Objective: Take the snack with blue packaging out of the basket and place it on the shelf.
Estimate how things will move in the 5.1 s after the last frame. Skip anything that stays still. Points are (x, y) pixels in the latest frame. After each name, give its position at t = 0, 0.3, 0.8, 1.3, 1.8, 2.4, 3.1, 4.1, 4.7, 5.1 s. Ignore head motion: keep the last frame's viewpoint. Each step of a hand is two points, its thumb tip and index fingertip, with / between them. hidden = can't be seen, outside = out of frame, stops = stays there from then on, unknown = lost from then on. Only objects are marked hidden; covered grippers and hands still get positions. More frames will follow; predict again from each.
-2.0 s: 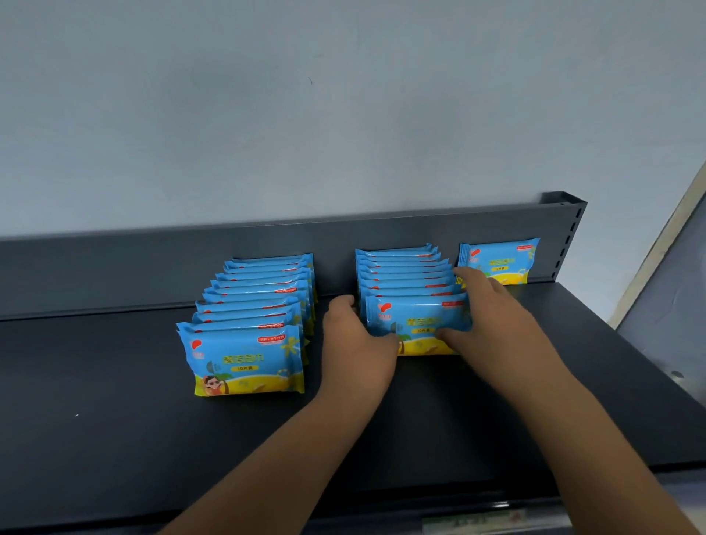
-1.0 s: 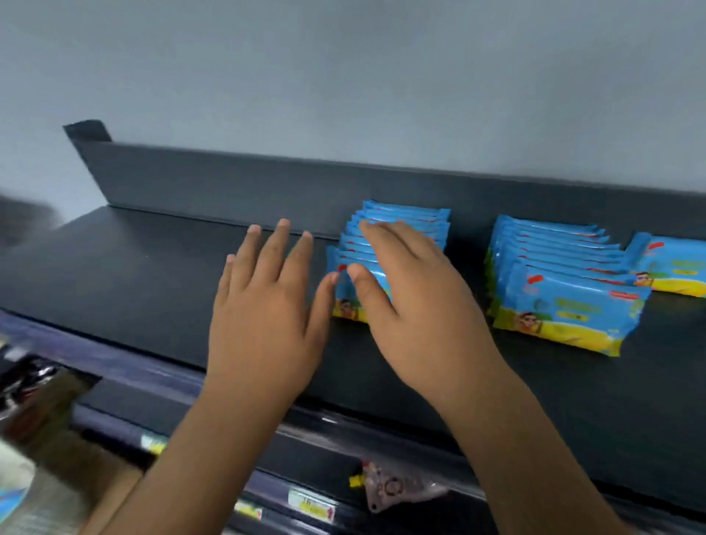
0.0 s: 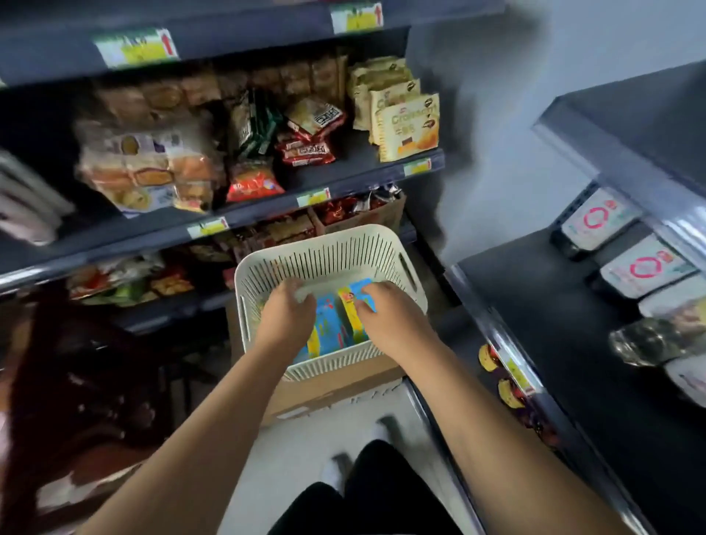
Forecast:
blue and yellow snack packet: (328, 325) (328, 325) (331, 322) (316, 268) (418, 203) outside hidden hidden hidden hidden
blue and yellow snack packet: (355, 306) (355, 306) (355, 302) (362, 247) (522, 145) hidden hidden hidden hidden hidden
left hand: (309, 298)/(304, 287) (323, 312)/(301, 295) (332, 329)/(320, 305) (305, 279)/(305, 262) (363, 209)/(376, 185) outside unknown
right hand: (360, 299)/(366, 297) (363, 308)/(366, 305) (370, 312)/(373, 303) (383, 263)/(378, 244) (582, 199)/(593, 152) unknown

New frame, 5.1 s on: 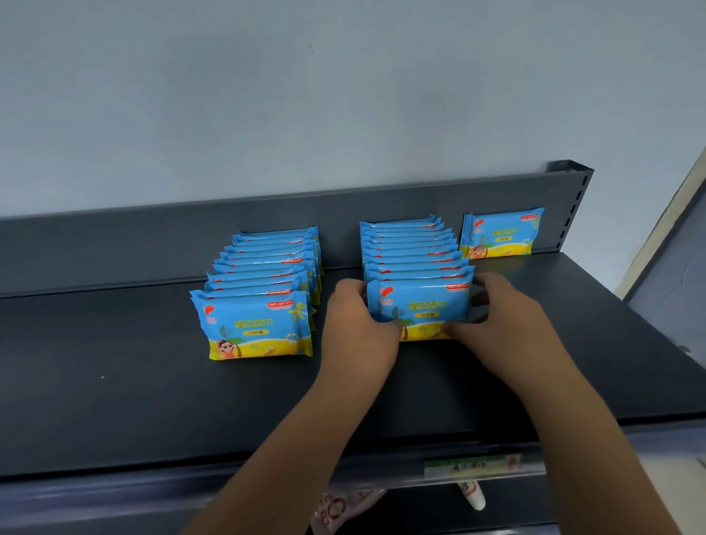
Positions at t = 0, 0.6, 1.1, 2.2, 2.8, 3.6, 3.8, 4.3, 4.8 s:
blue and yellow snack packet: outside outside outside outside outside outside outside outside (138, 477)
blue and yellow snack packet: outside outside outside outside outside outside outside outside (185, 449)
left hand: (398, 324)/(375, 287) (402, 286)/(364, 233) (77, 381)/(52, 352) outside outside outside outside outside (108, 478)/(102, 472)
right hand: (442, 326)/(465, 278) (463, 272)/(481, 238) (124, 361)/(137, 323) outside outside outside outside outside (282, 434)/(264, 384)

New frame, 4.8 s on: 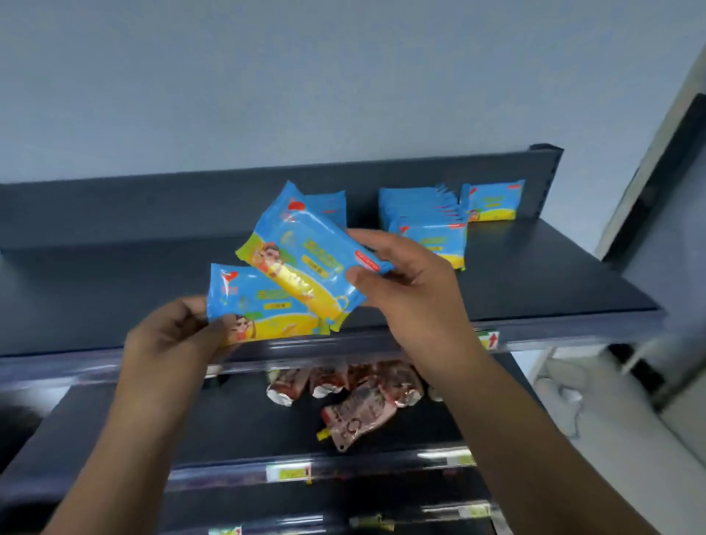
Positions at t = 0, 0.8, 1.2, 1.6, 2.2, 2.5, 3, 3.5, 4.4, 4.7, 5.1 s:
blue and yellow snack packet: (260, 306) (544, 258) (553, 244) (531, 232) (504, 209) (497, 206) (510, 200) (530, 197) hidden hidden hidden
blue and yellow snack packet: (312, 255) (530, 174) (497, 202) (496, 202) (500, 186) (500, 186) (500, 186) (500, 186) hidden hidden hidden
left hand: (229, 321)/(231, 311) (513, 266)/(519, 259) (514, 248)/(519, 242) (503, 240)/(504, 234) (479, 219)/(474, 216) (474, 216)/(465, 212) (508, 207)/(470, 185) (529, 178)/(497, 177) (43, 354)/outside outside outside
right hand: (351, 274)/(345, 238) (549, 180)/(546, 162) (518, 198)/(512, 189) (516, 201)/(522, 183) (527, 192)/(535, 189) (517, 218)/(528, 207) (529, 197)/(536, 198) (537, 175)/(533, 167) (81, 309)/(104, 297) outside outside

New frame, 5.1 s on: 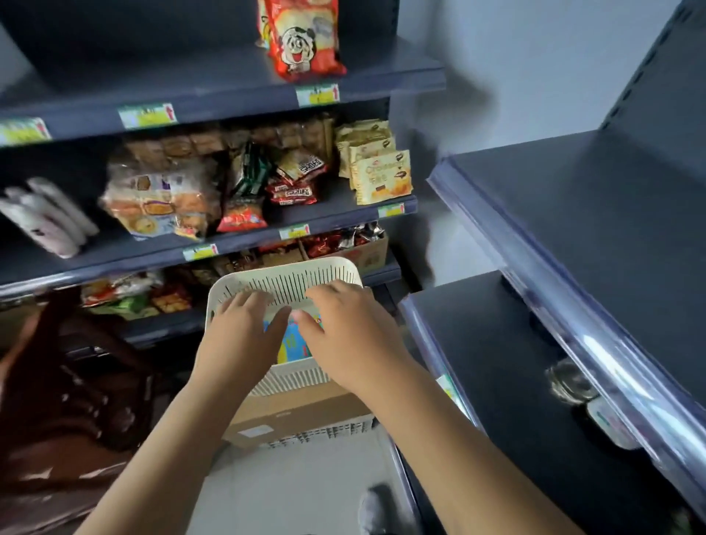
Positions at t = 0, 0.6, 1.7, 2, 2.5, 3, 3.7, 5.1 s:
blue and yellow snack packet: hidden (252, 345) (266, 308) (284, 291) (300, 324) (496, 529) hidden hidden
blue and yellow snack packet: hidden (305, 317) (320, 292) (344, 264) (365, 306) outside hidden hidden
left hand: (284, 313)/(272, 303) (251, 329)/(252, 320) (255, 302)/(254, 292) (271, 288)/(270, 273) (285, 317)/(283, 303) (502, 522)/(520, 507) unknown
right hand: (299, 306)/(312, 301) (309, 318)/(316, 319) (329, 297)/(333, 290) (350, 284)/(353, 262) (395, 329)/(400, 305) unknown

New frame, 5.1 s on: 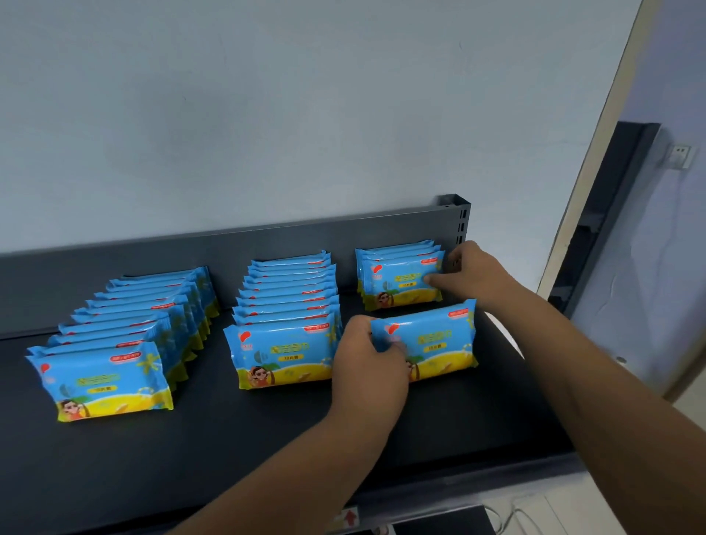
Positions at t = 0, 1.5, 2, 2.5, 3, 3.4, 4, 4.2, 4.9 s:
blue and yellow snack packet: (428, 342) (410, 286) (414, 274) stops
blue and yellow snack packet: (403, 280) (408, 259) stops
left hand: (394, 334)/(389, 334) (381, 284)/(367, 279) (417, 259)/(382, 239) (265, 284)/(236, 292) outside unknown
right hand: (427, 276)/(450, 267) (432, 286)/(445, 275) (441, 272)/(453, 262) (293, 272)/(302, 245) outside unknown

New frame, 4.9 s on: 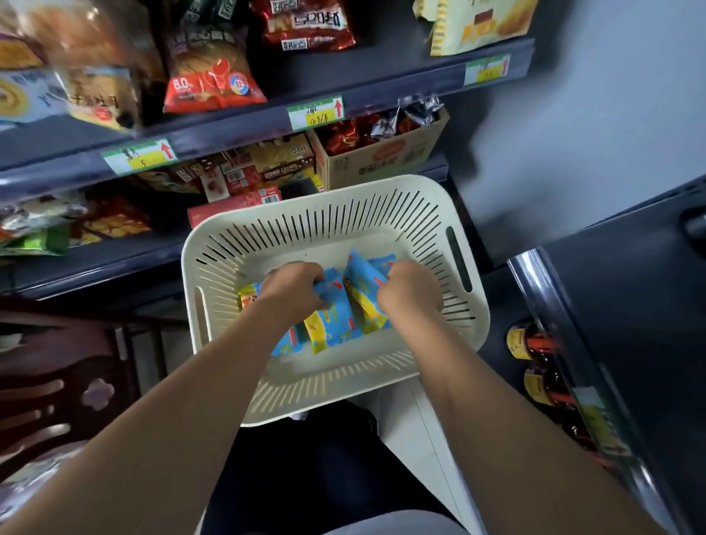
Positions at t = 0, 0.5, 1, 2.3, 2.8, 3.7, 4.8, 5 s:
blue and yellow snack packet: (330, 312) (332, 257) (463, 510) hidden hidden hidden hidden hidden
blue and yellow snack packet: (368, 289) (451, 213) hidden hidden hidden hidden hidden hidden
left hand: (329, 304)/(319, 286) (298, 262)/(285, 246) (340, 433)/(316, 412) unknown
right hand: (393, 289)/(391, 278) (482, 223)/(483, 208) unknown

